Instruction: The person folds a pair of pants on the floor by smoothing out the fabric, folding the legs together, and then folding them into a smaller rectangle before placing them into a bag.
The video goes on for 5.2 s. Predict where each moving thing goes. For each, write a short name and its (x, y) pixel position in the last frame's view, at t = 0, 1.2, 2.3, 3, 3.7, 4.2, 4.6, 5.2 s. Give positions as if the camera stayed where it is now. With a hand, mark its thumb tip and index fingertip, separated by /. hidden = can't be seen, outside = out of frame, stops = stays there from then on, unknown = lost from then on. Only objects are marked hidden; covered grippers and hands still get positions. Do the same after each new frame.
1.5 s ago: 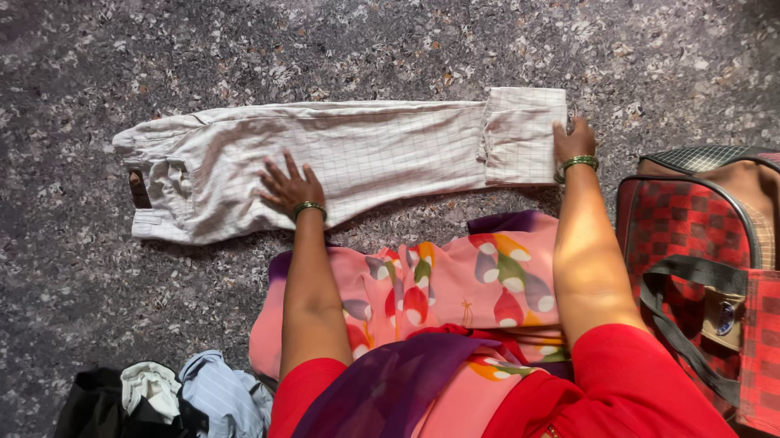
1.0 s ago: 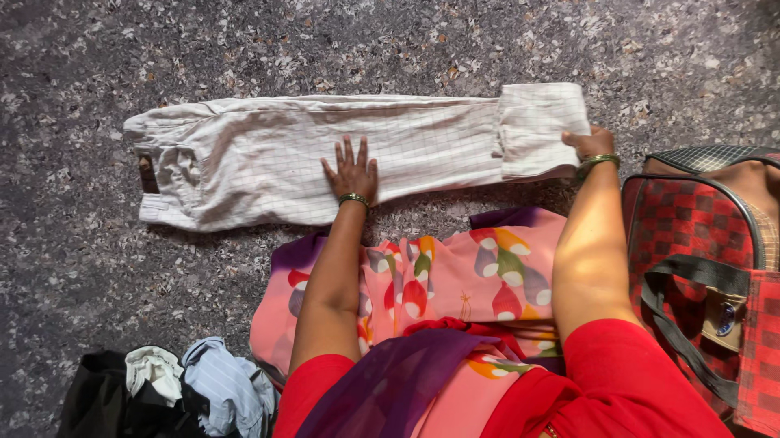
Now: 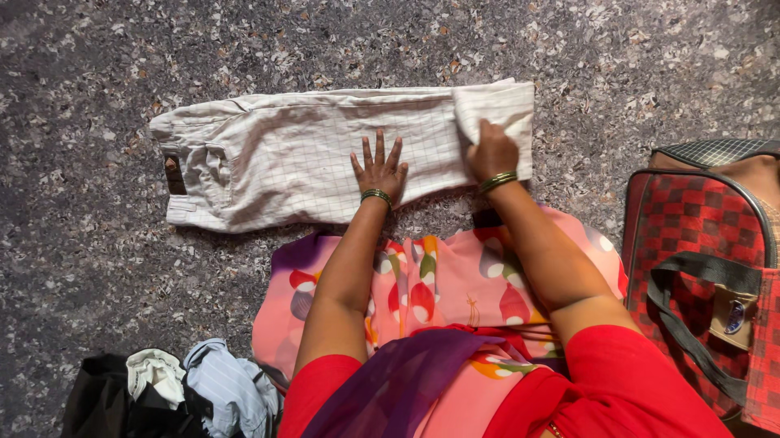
white checked pants: (347, 152) (339, 155) (342, 157) (401, 149) (354, 155) stops
left hand: (405, 163)/(399, 137) (405, 163)/(398, 137) (387, 157)/(379, 132) (404, 164)/(400, 138) (408, 167)/(403, 141) (410, 163)/(403, 140) (429, 140)/(409, 128) (404, 146)/(387, 128)
right hand: (482, 143)/(483, 125) (450, 127)/(455, 101) (506, 135)/(515, 135) (568, 122)/(587, 98) (437, 143)/(442, 126) (437, 142)/(439, 133) (446, 132)/(457, 101) (428, 147)/(434, 115)

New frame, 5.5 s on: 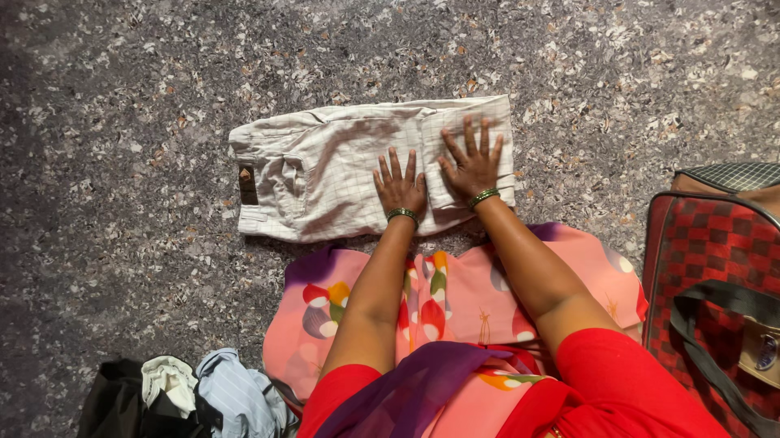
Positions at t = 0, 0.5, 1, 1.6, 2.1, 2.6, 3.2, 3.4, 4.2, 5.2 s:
white checked pants: (372, 169) (370, 167) (371, 168) (371, 167) (371, 167) (370, 167) (372, 165) (385, 164) (410, 167) (411, 169)
left hand: (422, 174)/(412, 150) (422, 173)/(413, 148) (423, 174)/(413, 149) (423, 173)/(413, 149) (423, 173)/(412, 148) (422, 173)/(413, 148) (423, 171)/(416, 147) (429, 168)/(421, 144) (423, 157)/(418, 143) (411, 153)/(403, 137)
right hand: (440, 157)/(443, 128) (435, 164)/(438, 134) (435, 165)/(437, 135) (435, 164)/(438, 134) (435, 163)/(437, 133) (501, 134)/(514, 119) (489, 156)/(497, 148) (504, 156)/(513, 142) (429, 194)/(441, 157) (435, 201)/(439, 166)

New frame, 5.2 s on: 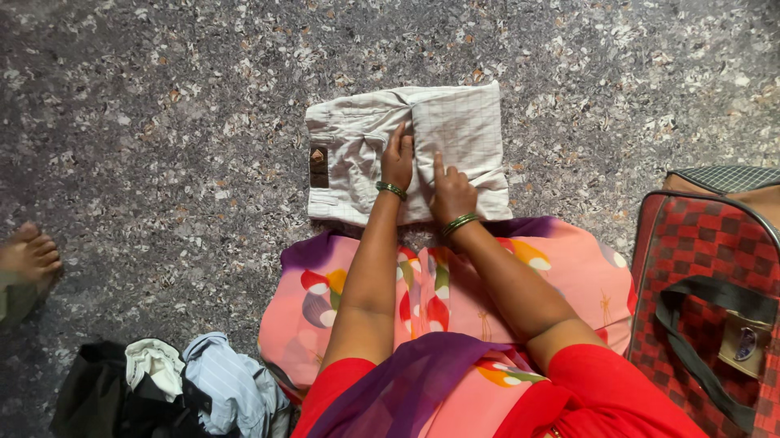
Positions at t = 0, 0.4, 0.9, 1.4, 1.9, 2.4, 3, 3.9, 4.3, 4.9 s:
white checked pants: (409, 153) (422, 141) (396, 139) (389, 141) (402, 141) (411, 137) (418, 135) (367, 134) stops
left hand: (409, 137)/(402, 120) (376, 139)/(364, 118) (327, 145)/(314, 123) (296, 145)/(284, 123) (340, 144)/(318, 125) (351, 165)/(332, 144) (349, 168)/(329, 146) (270, 155)/(249, 132) stops
right hand: (433, 186)/(438, 150) (619, 151)/(638, 122) (482, 154)/(521, 107) (605, 136)/(607, 104) (581, 119)/(623, 97) (579, 125)/(585, 116) (690, 118)/(731, 132) (624, 156)/(630, 150) (635, 154)/(651, 156) (642, 144)/(651, 138)

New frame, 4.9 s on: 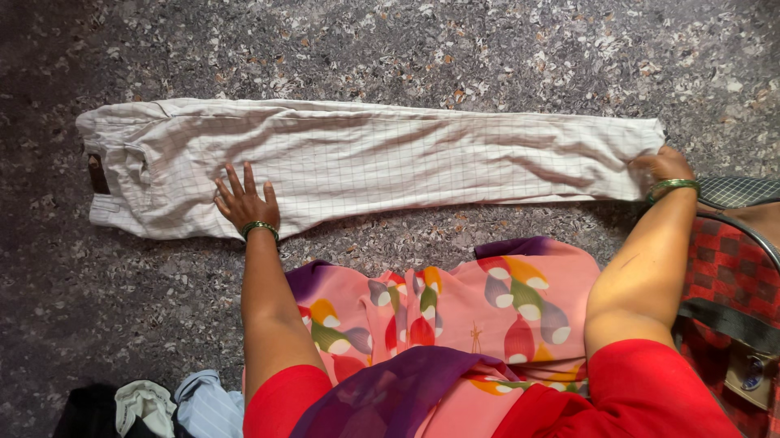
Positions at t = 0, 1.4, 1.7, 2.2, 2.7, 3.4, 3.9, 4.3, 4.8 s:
white checked pants: (363, 159) (378, 145) (373, 146) (373, 146) (373, 146) (375, 146) (329, 155) stops
left hand: (266, 183)/(244, 162) (314, 163)/(299, 138) (313, 163)/(298, 138) (309, 163)/(295, 138) (310, 164)/(295, 139) (312, 163)/(296, 138) stops
right hand: (628, 158)/(636, 152) (667, 139)/(683, 135) (667, 128)/(684, 113) (508, 124)/(514, 95) (650, 107)/(690, 90) (641, 125)/(658, 116) (548, 152)/(549, 131) (545, 121)/(550, 120) (527, 133)/(542, 104)

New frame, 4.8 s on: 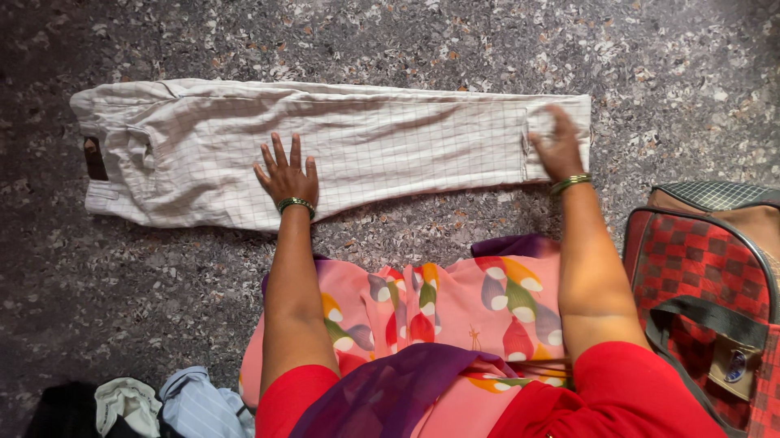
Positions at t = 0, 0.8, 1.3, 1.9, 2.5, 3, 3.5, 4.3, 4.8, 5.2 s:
white checked pants: (329, 150) (388, 148) (376, 153) (366, 153) (368, 153) (370, 153) (373, 154) (393, 160) (384, 158) (382, 158)
left hand: (311, 159)/(294, 134) (349, 148)/(339, 124) (355, 161)/(347, 137) (356, 160)/(347, 135) (355, 160)/(346, 134) (357, 162)/(347, 138) (356, 161)/(348, 137) (380, 168)/(375, 143) stops
right hand: (525, 138)/(542, 110) (634, 140)/(648, 127) (582, 136)/(590, 130) (501, 159)/(523, 158) (520, 127)/(533, 100) (589, 120)/(603, 106) (563, 151)/(573, 141) (540, 148)/(546, 129) (478, 154)/(488, 146) (493, 145)/(500, 115)

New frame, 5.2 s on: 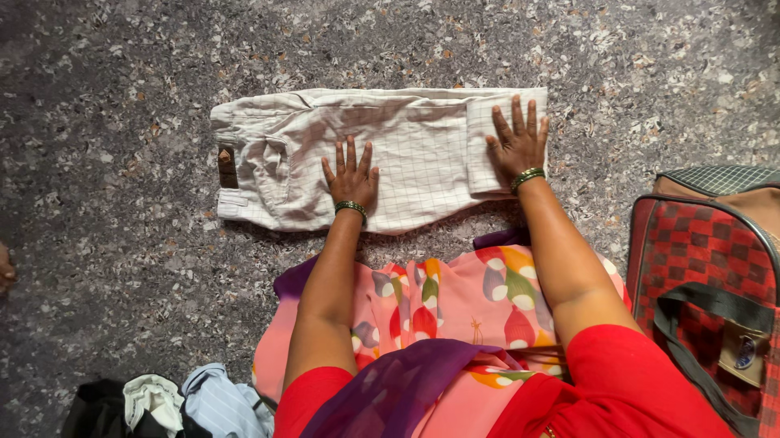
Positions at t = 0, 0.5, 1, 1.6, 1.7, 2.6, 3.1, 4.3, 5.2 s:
white checked pants: (380, 157) (379, 158) (384, 158) (435, 153) (435, 153) (398, 158) (397, 159) (419, 164) (413, 168)
left hand: (376, 167)/(368, 143) (374, 169)/(367, 144) (340, 169)/(327, 146) (373, 166)/(364, 142) (381, 171)/(375, 146) (383, 172)/(378, 147) (367, 165)/(360, 141) (347, 187)/(338, 180) (347, 186)/(337, 177)
right hand: (488, 138)/(494, 108) (480, 141)/(487, 113) (528, 144)/(542, 142) (567, 142)/(583, 119) (564, 141)/(586, 115) (441, 147)/(443, 120) (501, 121)/(510, 108) (460, 170)/(463, 129) (403, 172)/(405, 146)

